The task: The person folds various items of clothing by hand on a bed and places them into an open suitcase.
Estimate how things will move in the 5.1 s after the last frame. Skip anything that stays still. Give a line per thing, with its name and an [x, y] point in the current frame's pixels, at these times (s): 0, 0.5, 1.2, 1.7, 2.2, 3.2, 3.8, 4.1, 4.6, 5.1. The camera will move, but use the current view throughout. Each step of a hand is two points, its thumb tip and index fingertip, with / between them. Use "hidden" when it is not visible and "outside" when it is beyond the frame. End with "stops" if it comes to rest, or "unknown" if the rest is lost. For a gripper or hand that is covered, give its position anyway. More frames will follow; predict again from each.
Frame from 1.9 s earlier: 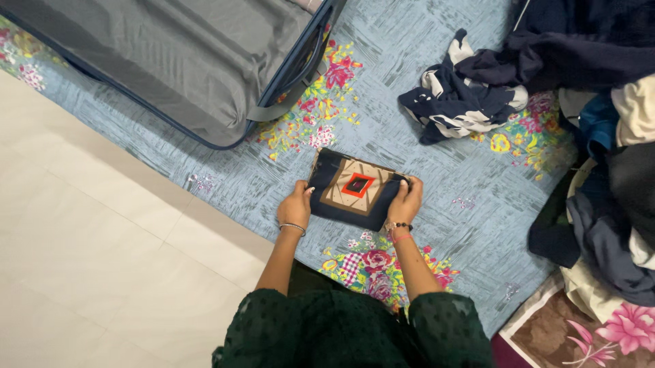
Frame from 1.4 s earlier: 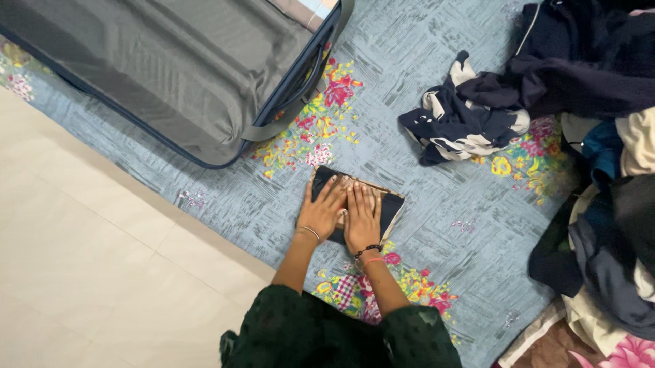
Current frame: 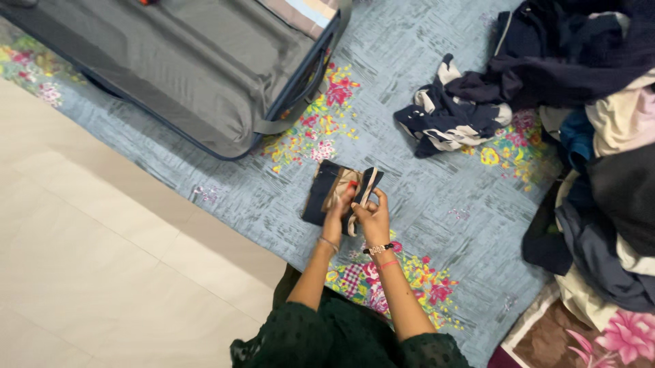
dark navy and green patterned cloth: [343, 197] [332, 191] [324, 193] [328, 198] [329, 197] [319, 264] [280, 284] [230, 248] [178, 168] [160, 63]
left hand: [338, 196]/[351, 188] [339, 232]/[332, 219] [306, 224]/[294, 216] [337, 219]/[314, 195] [330, 215]/[307, 191] [306, 264]/[305, 254] [256, 286]/[270, 270] [202, 249]/[221, 237] [162, 164]/[184, 162] [149, 66]/[170, 66]
right hand: [355, 205]/[369, 189] [324, 197]/[342, 177] [336, 201]/[327, 186] [323, 190]/[318, 165] [330, 184]/[333, 159] [356, 266]/[346, 264] [305, 251]/[300, 246] [262, 220]/[256, 218] [210, 153]/[213, 139] [189, 82]/[199, 69]

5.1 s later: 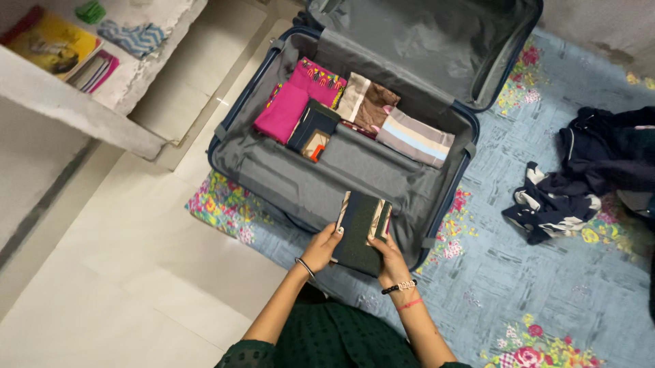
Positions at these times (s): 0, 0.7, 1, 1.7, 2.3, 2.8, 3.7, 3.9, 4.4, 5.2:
dark navy and green patterned cloth: [362, 232] [325, 144] [322, 141] [320, 119] [338, 116] stops
left hand: [341, 231]/[344, 225] [307, 149]/[308, 146] [303, 144]/[306, 142] [304, 128]/[308, 111] [306, 142]/[308, 119] [306, 148]/[310, 124] [382, 278]/[404, 252] [410, 317]/[436, 296] outside outside
right hand: [371, 238]/[369, 226] [333, 165]/[342, 151] [330, 165]/[339, 151] [327, 150]/[344, 134] [307, 142]/[319, 125] [306, 145]/[317, 125] [382, 279]/[409, 256] [414, 323]/[445, 305] outside outside

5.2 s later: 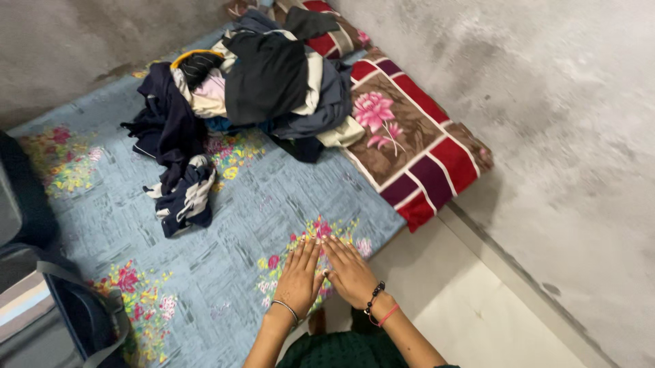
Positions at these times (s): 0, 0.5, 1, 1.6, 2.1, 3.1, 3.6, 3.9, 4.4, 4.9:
beige and blue geometric pillowcase: [252, 8] [252, 8] [252, 8] [252, 8] [257, 38] [266, 17] [251, 151] [263, 250] [222, 302] [159, 272]
left hand: [324, 273]/[315, 242] [351, 193]/[337, 171] [330, 124]/[314, 107] [260, 48]/[249, 32] [266, 75]/[250, 72] [279, 48]/[268, 38] [250, 177]/[253, 171] [251, 269]/[255, 268] [186, 341]/[180, 344] [102, 332]/[101, 324]
right hand: [330, 273]/[325, 241] [354, 191]/[343, 167] [333, 124]/[318, 104] [261, 45]/[252, 28] [263, 64]/[253, 53] [285, 10]/[274, 3] [302, 167]/[277, 143] [308, 228]/[306, 218] [314, 242]/[302, 235] [271, 238]/[262, 211]

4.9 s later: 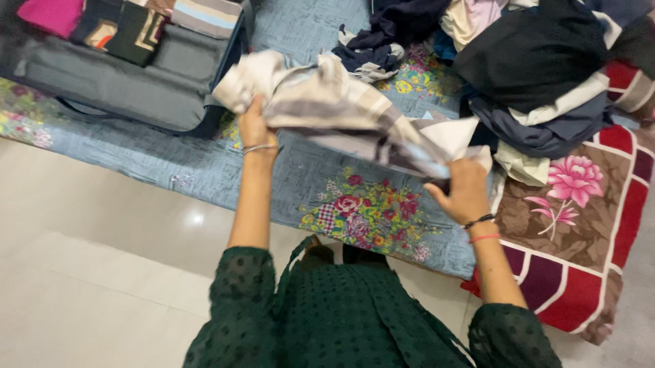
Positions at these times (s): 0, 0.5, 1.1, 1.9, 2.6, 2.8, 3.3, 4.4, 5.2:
beige and blue geometric pillowcase: [346, 112] [330, 169] [377, 108] [349, 169] [322, 162] [316, 147] [310, 146] [308, 150] [313, 170]
left hand: [259, 97]/[261, 90] [240, 184]/[250, 186] [236, 108]/[248, 98] [249, 199]/[248, 198] [255, 210]/[253, 209] [251, 207]/[252, 207] [246, 207]/[250, 209] [248, 222]/[250, 221] [308, 241]/[310, 246]
right hand: [428, 185]/[451, 160] [428, 213]/[431, 209] [539, 181]/[528, 160] [424, 234]/[421, 223] [298, 102]/[298, 95] [293, 83]/[294, 77] [289, 78]/[295, 71] [291, 183]/[286, 179] [403, 258]/[389, 249]

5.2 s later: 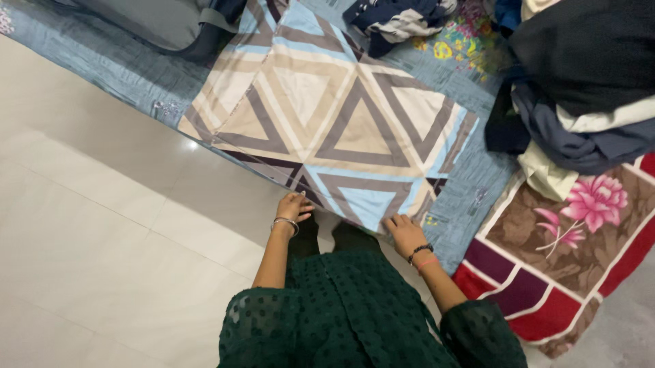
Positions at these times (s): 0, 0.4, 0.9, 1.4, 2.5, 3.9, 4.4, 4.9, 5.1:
beige and blue geometric pillowcase: [325, 118] [331, 122] [338, 129] [357, 159] [284, 94] [278, 74] [268, 95] [295, 75] [302, 70]
left hand: [303, 193]/[304, 198] [366, 222]/[365, 223] [406, 244]/[402, 241] [422, 269]/[418, 271] [208, 145]/[215, 136] [210, 122]/[208, 133] [192, 145]/[189, 157] [218, 69]/[219, 70] [243, 41]/[228, 30]
right hand: [396, 235]/[385, 223] [418, 237]/[411, 228] [472, 122]/[471, 125] [499, 143]/[500, 145] outside [295, 185]/[289, 174] [297, 193]/[292, 188] [352, 141]/[352, 137] [362, 111]/[364, 106]

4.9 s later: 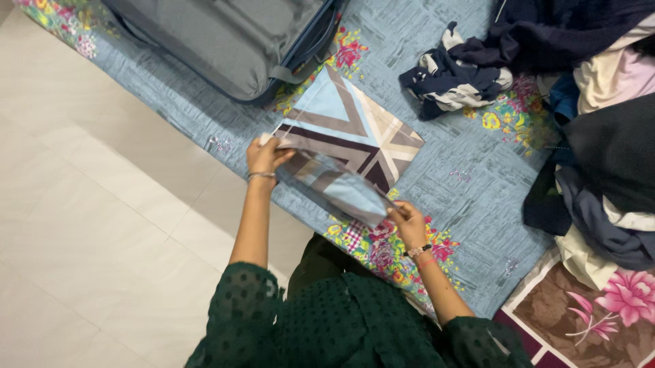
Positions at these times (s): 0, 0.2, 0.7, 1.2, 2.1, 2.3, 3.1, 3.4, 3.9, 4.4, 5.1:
beige and blue geometric pillowcase: [346, 148] [352, 143] [351, 142] [354, 144] [360, 185] [361, 190] [361, 188] [358, 190] [365, 195] stops
left hand: [276, 138]/[276, 136] [302, 112]/[289, 100] [321, 83]/[320, 78] [300, 136]/[287, 113] [301, 194]/[292, 189] [300, 212]/[290, 201] [305, 206]/[297, 202] [297, 211]/[294, 211] [330, 213]/[335, 189] [329, 198]/[322, 169] [335, 173]/[327, 147]
right hand: [391, 212]/[391, 208] [404, 185]/[406, 180] [416, 148]/[416, 145] [390, 189]/[402, 188] [419, 223]/[419, 225] [412, 233]/[418, 227] [414, 234]/[415, 227] [415, 234]/[416, 229] [372, 232]/[383, 211] [405, 220]/[422, 203] [422, 176]/[443, 166]

